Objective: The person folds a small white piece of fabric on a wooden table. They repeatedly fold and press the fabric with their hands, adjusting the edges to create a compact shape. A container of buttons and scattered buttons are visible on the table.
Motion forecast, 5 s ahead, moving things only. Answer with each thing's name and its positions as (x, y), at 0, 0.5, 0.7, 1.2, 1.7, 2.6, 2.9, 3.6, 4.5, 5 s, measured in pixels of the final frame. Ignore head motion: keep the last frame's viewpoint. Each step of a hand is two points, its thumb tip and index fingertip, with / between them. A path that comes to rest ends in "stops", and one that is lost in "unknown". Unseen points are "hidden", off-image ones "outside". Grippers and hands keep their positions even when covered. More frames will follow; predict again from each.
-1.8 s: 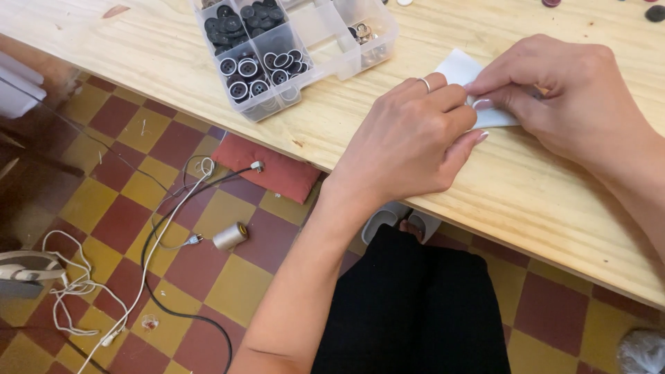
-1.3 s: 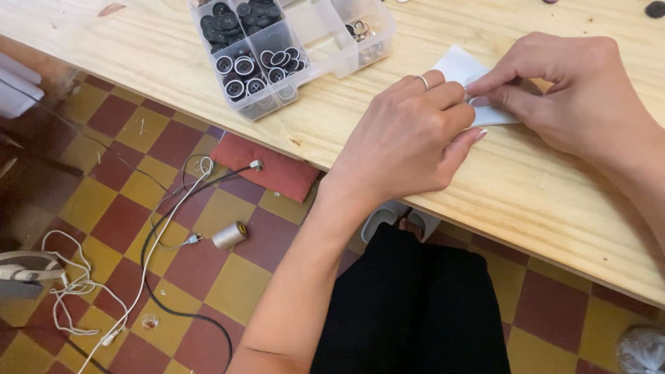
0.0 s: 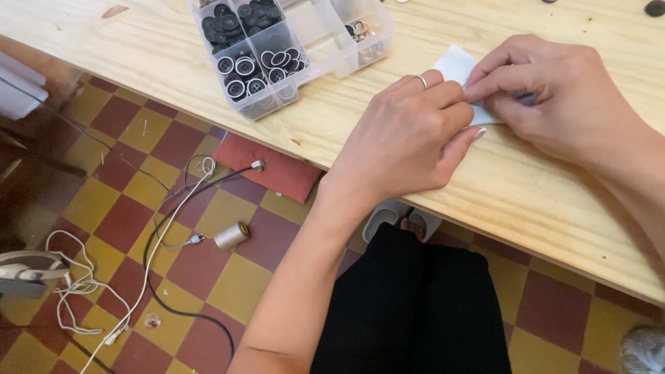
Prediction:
right hand: (484, 92)/(466, 98) (472, 88)/(469, 87) (480, 83)/(470, 84) (480, 86)/(472, 79) (480, 89)/(491, 83) (506, 93)/(465, 97) (474, 93)/(460, 75) (505, 92)/(475, 98) (517, 114)/(461, 106) (512, 111)/(475, 96)

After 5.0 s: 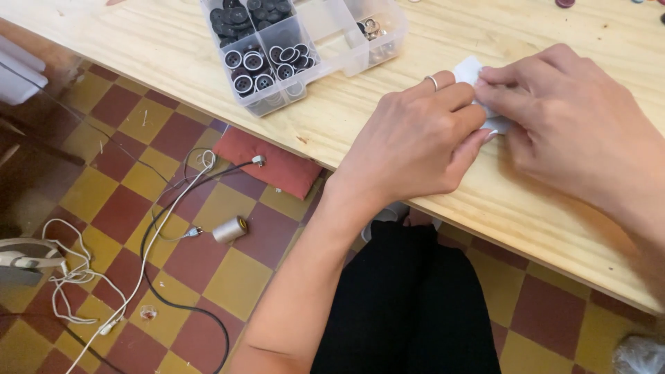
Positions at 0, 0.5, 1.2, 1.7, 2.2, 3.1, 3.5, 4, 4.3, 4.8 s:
small white cloth: (478, 96) (479, 93) (488, 99) (489, 100) (490, 102) (499, 95) (504, 101) (506, 109) (505, 111) (501, 105)
small white button: hidden hidden hidden hidden hidden hidden (551, 51) (510, 103) (493, 103) (484, 102)
left hand: (488, 134)/(461, 130) (486, 130)/(463, 130) (483, 130)/(462, 133) (486, 133)/(465, 128) (486, 135)/(465, 129) (487, 132)/(459, 135) (489, 131)/(461, 131) (495, 141)/(470, 126) (500, 145)/(475, 132) (499, 137)/(488, 121)
right hand: (525, 117)/(488, 101) (501, 107)/(491, 100) (514, 95)/(493, 89) (504, 90)/(486, 85) (502, 95)/(492, 88) (499, 93)/(510, 78) (538, 62)/(558, 32) (510, 96)/(510, 91) (491, 102)/(500, 84) (560, 117)/(493, 127)

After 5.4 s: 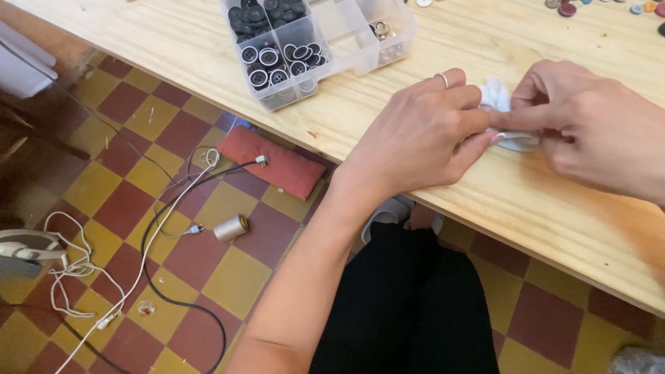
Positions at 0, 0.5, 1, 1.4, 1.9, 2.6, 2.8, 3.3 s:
small white cloth: (502, 112) (498, 115) (489, 101) (488, 97) (484, 110) (505, 110) stops
small white button: (486, 108) hidden hidden hidden hidden hidden hidden outside
left hand: (493, 136)/(490, 124) (492, 137)/(476, 128) (491, 136)/(470, 134) (493, 136)/(474, 130) (492, 136)/(474, 131) (489, 128)/(458, 133) stops
right hand: (556, 124)/(493, 132) (535, 111)/(492, 123) (497, 120)/(484, 109) (491, 125)/(485, 108) (482, 116)/(486, 104) unknown

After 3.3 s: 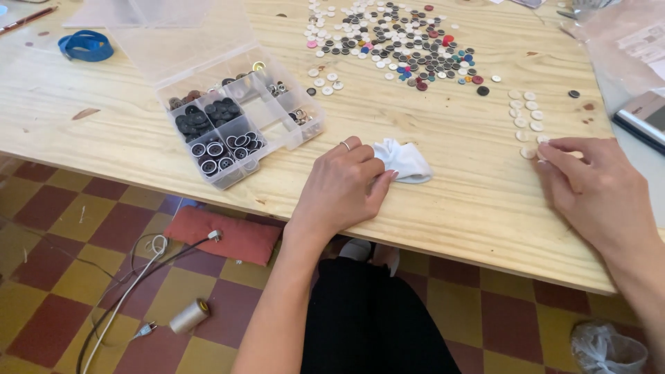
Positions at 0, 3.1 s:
left hand: (391, 173)/(376, 182) (401, 181)/(387, 169)

